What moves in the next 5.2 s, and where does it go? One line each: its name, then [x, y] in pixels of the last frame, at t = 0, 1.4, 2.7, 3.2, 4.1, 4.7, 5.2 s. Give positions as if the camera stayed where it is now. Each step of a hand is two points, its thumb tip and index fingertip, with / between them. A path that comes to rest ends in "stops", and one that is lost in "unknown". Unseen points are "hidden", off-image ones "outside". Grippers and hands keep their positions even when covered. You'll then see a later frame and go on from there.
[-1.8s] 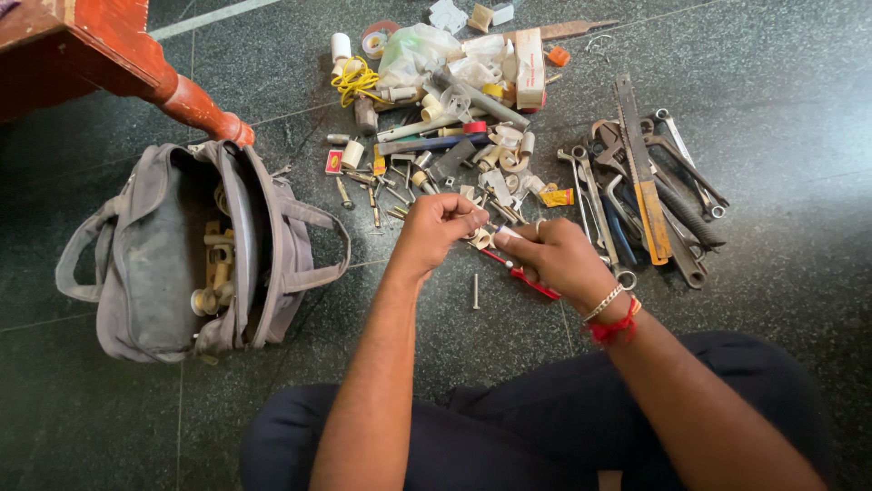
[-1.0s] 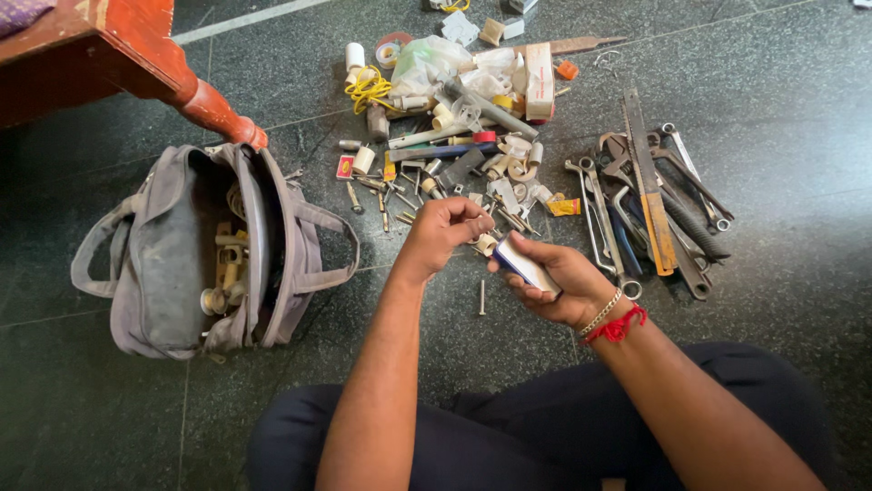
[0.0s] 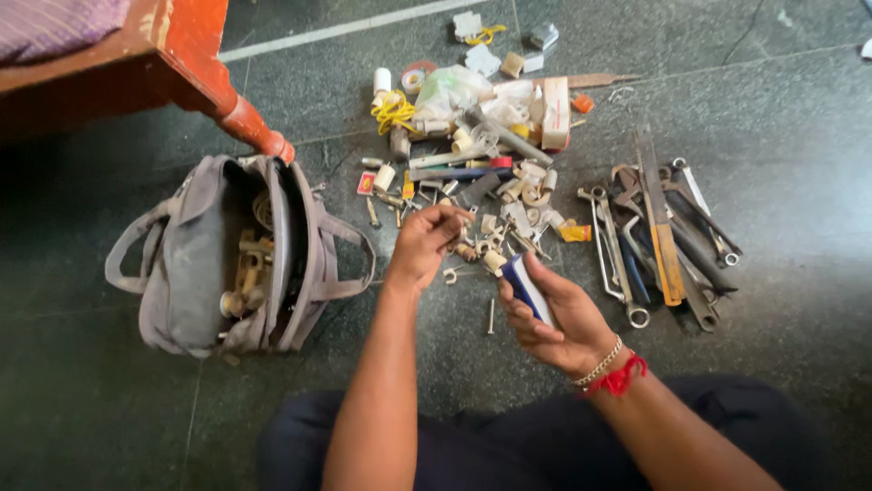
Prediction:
blue and white plug-in adapter: [526, 289] [528, 255] [528, 252] [527, 252] [522, 253] [523, 257] [526, 264]
left hand: [462, 216]/[470, 217] [490, 229]/[492, 233] [491, 229]/[494, 234] [491, 230]/[491, 237] [491, 228]/[492, 236] [492, 233]/[492, 241] [498, 238]/[495, 245]
right hand: [528, 254]/[506, 293] [508, 262]/[530, 236] [510, 258]/[529, 238] [511, 256]/[529, 237] [507, 255]/[526, 236] [500, 267]/[525, 237] [505, 267]/[523, 249]

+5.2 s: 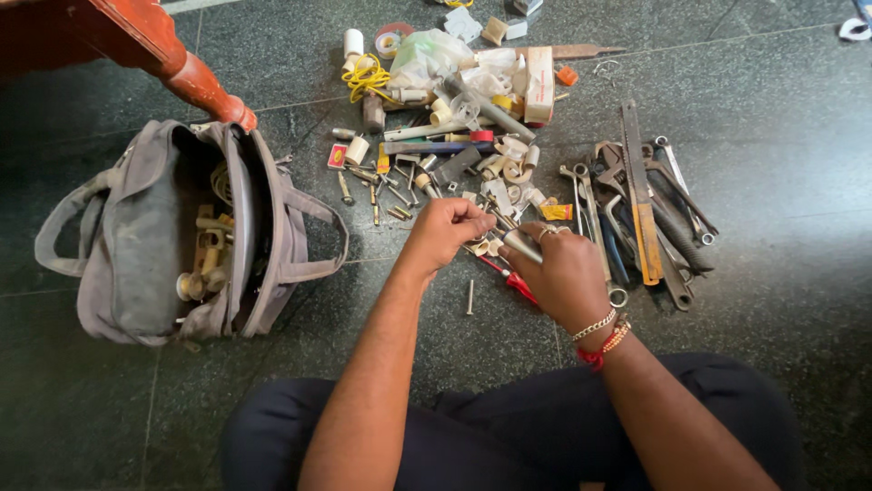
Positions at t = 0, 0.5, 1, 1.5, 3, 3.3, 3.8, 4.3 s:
blue and white plug-in adapter: [523, 248] [522, 247] [529, 265] [520, 257] [527, 233] [526, 232] [527, 235] [517, 235]
left hand: [494, 221]/[490, 228] [494, 218]/[491, 222] [498, 216]/[494, 219] [485, 204]/[491, 208] [489, 210]/[492, 214] [488, 209]/[490, 212] [491, 210]/[492, 214] [495, 215]/[488, 225]
right hand: [502, 252]/[520, 232] [503, 249]/[519, 233] [522, 233]/[500, 259] [525, 224]/[498, 260] [507, 242]/[530, 217] [506, 241]/[530, 217] [505, 242]/[531, 217] [505, 242]/[522, 215]

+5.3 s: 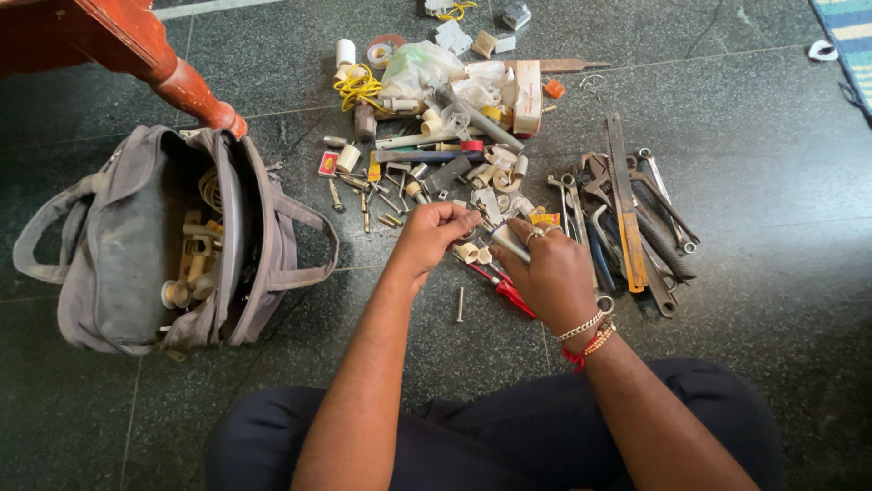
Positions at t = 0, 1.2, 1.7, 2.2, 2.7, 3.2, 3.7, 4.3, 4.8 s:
blue and white plug-in adapter: [511, 243] [509, 244] [511, 250] [514, 269] [512, 277] [510, 275] [508, 276] [490, 244] [513, 239]
right hand: [495, 252]/[512, 221] [494, 251]/[511, 223] [490, 256]/[509, 236] [501, 250]/[499, 270] [509, 244]/[487, 258] [511, 242]/[488, 252] [509, 242]/[486, 266] [497, 239]/[482, 258] [490, 249]/[508, 219]

